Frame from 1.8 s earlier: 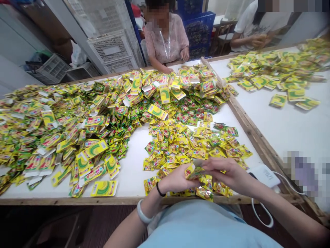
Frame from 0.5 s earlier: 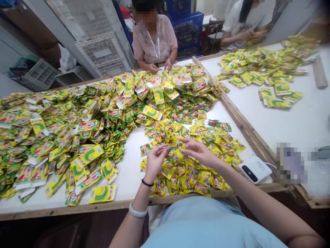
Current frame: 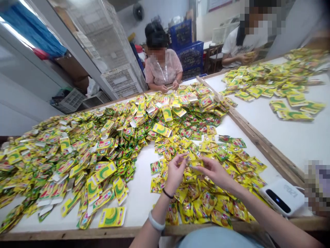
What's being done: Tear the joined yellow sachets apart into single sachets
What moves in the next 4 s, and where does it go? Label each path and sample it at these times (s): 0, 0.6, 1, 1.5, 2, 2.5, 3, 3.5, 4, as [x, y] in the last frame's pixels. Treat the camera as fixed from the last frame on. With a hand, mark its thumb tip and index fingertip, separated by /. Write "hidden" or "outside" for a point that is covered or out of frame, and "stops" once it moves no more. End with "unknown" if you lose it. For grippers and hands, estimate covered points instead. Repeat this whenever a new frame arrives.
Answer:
yellow-green sachet carton: [162, 130] [174, 144] [190, 176] [199, 190] [207, 185] [297, 126] stops
small bunch of yellow sachets: [192, 162] [215, 154] [194, 169] [200, 183] hidden hidden hidden hidden hidden
small bunch of yellow sachets: hidden hidden hidden hidden hidden [152, 163] [191, 170] [210, 153] [217, 161]
left hand: [184, 157]/[184, 152] [178, 147]/[180, 143] [201, 184]/[200, 176] [214, 208]/[207, 200] [208, 197]/[202, 166] [154, 167]/[155, 162] [187, 168]/[193, 168] [192, 136]/[194, 130] [174, 117]/[163, 109]
right hand: [197, 167]/[194, 161] [214, 159]/[212, 154] [198, 175]/[192, 176] [207, 189]/[199, 182] [221, 185]/[216, 188] [230, 174]/[231, 170] [198, 168]/[196, 170] [209, 159]/[206, 157] [218, 168]/[216, 164]

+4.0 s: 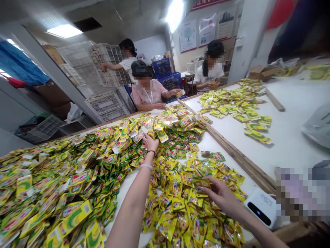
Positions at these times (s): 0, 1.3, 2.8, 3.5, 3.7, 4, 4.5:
yellow-green sachet carton: [162, 136] [202, 198] hidden hidden hidden hidden hidden
yellow-green sachet carton: hidden hidden [161, 139] [180, 177] [181, 183] [182, 196] [185, 220]
small bunch of yellow sachets: hidden hidden [191, 173] [197, 180] [190, 192] [197, 172] [191, 210]
left hand: [159, 141]/[148, 134] [193, 204]/[185, 178] [178, 167]/[178, 160] [171, 170]/[177, 170] unknown
right hand: [202, 191]/[201, 186] [216, 193]/[211, 194] [191, 176]/[187, 170] [197, 188]/[193, 182] [189, 197]/[186, 193] [196, 180]/[194, 172] [200, 215]/[188, 208]

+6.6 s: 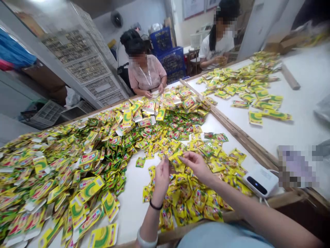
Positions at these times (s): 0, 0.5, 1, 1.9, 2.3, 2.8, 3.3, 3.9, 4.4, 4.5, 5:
yellow-green sachet carton: hidden [148, 121] [161, 138] [189, 184] [199, 184] [222, 141] [253, 118] stops
yellow-green sachet carton: hidden hidden hidden [147, 144] [147, 144] [147, 144] [147, 144] [147, 144] [148, 145] [151, 145] [175, 172]
small bunch of yellow sachets: [175, 158] [194, 159] [204, 153] [192, 177] [198, 176] hidden hidden hidden hidden hidden hidden
small bunch of yellow sachets: hidden hidden hidden hidden hidden hidden [167, 154] [181, 156] [205, 159] [203, 161] [180, 156]
left hand: [171, 160]/[175, 162] [159, 128]/[160, 122] [165, 143]/[164, 139] [201, 200]/[197, 171] [210, 202]/[210, 182] [193, 172]/[190, 155] [168, 157]/[169, 152] [179, 161]/[177, 155] [146, 147]/[152, 142] [152, 151]/[154, 144] [184, 175]/[183, 168]
right hand: [181, 160]/[183, 162] [193, 163]/[194, 166] [203, 159]/[201, 155] [200, 181]/[199, 187] [204, 181]/[206, 186] [227, 146]/[226, 147] [211, 151]/[207, 150] [184, 162]/[184, 152] [204, 161]/[207, 164] [202, 163]/[204, 164] [182, 161]/[179, 157]

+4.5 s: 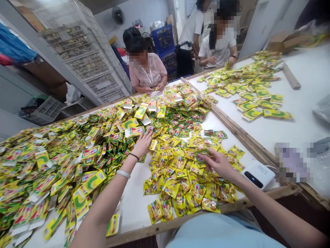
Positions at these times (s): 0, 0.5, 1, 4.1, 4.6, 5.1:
yellow-green sachet carton: [152, 141] [175, 164] [187, 179] [230, 122] stops
yellow-green sachet carton: [135, 132] [135, 132] [135, 132] [131, 133] [147, 141] [161, 166]
small bunch of yellow sachets: [203, 156] [181, 149] [184, 169] hidden hidden hidden
small bunch of yellow sachets: hidden hidden hidden [202, 159] [193, 161] [180, 165]
left hand: [152, 146]/[155, 140] [184, 168]/[183, 161] [200, 193]/[195, 173] [143, 142]/[144, 135] [148, 147]/[150, 137] [161, 163]/[162, 152]
right hand: [202, 157]/[204, 159] [182, 154]/[180, 150] [192, 176]/[185, 178] [202, 160]/[198, 159] unknown

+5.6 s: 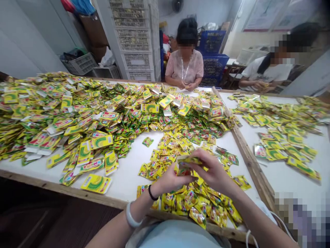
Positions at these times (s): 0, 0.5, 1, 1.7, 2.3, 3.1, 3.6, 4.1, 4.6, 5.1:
yellow-green sachet carton: [183, 169] [188, 176] [262, 150] hidden hidden hidden hidden hidden hidden hidden
yellow-green sachet carton: [102, 141] [102, 141] [102, 141] [102, 141] [102, 141] [102, 141] [99, 141] [108, 138] [176, 173] [177, 182]
small bunch of yellow sachets: hidden hidden hidden [184, 150] [187, 152] [198, 166] [202, 179] [207, 172] [194, 158] [189, 173]
left hand: [196, 181]/[193, 176] [194, 196]/[196, 170] [153, 149]/[159, 139] [171, 147]/[174, 140] [184, 154]/[185, 148] [192, 171]/[194, 159] [103, 139]/[89, 143] [119, 138]/[112, 134] [192, 181]/[187, 159] [191, 197]/[190, 167]
right hand: [192, 165]/[188, 163] [199, 185]/[192, 186] [247, 155]/[252, 147] [196, 156]/[196, 161] [195, 152]/[192, 152] [202, 171]/[201, 162] [209, 181]/[202, 177] [208, 176]/[205, 175] [196, 163]/[192, 158] [194, 186]/[185, 181]

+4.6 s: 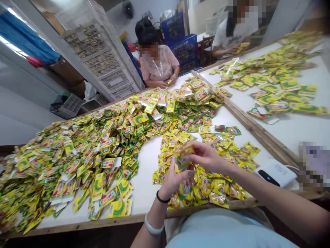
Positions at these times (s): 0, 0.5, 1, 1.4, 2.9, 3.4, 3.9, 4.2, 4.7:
yellow-green sachet carton: [183, 169] [188, 177] [193, 175] [190, 172] [258, 115] stops
small bunch of yellow sachets: [185, 152] [190, 166] hidden hidden hidden hidden hidden hidden hidden
heap of green sachets: [186, 120] [186, 120] [186, 120] [186, 120] [186, 120] [171, 123] [175, 139] [177, 141] [182, 139]
left hand: [193, 172]/[186, 153] [200, 187]/[192, 158] [209, 187]/[204, 167] [206, 175]/[202, 156] [126, 134]/[123, 132] [132, 127]/[130, 125] [147, 142]/[145, 138] [151, 153]/[150, 146] [178, 160]/[182, 159]
right hand: [187, 156]/[183, 153] [196, 176]/[186, 175] [205, 177]/[202, 175] [214, 154]/[208, 150] unknown

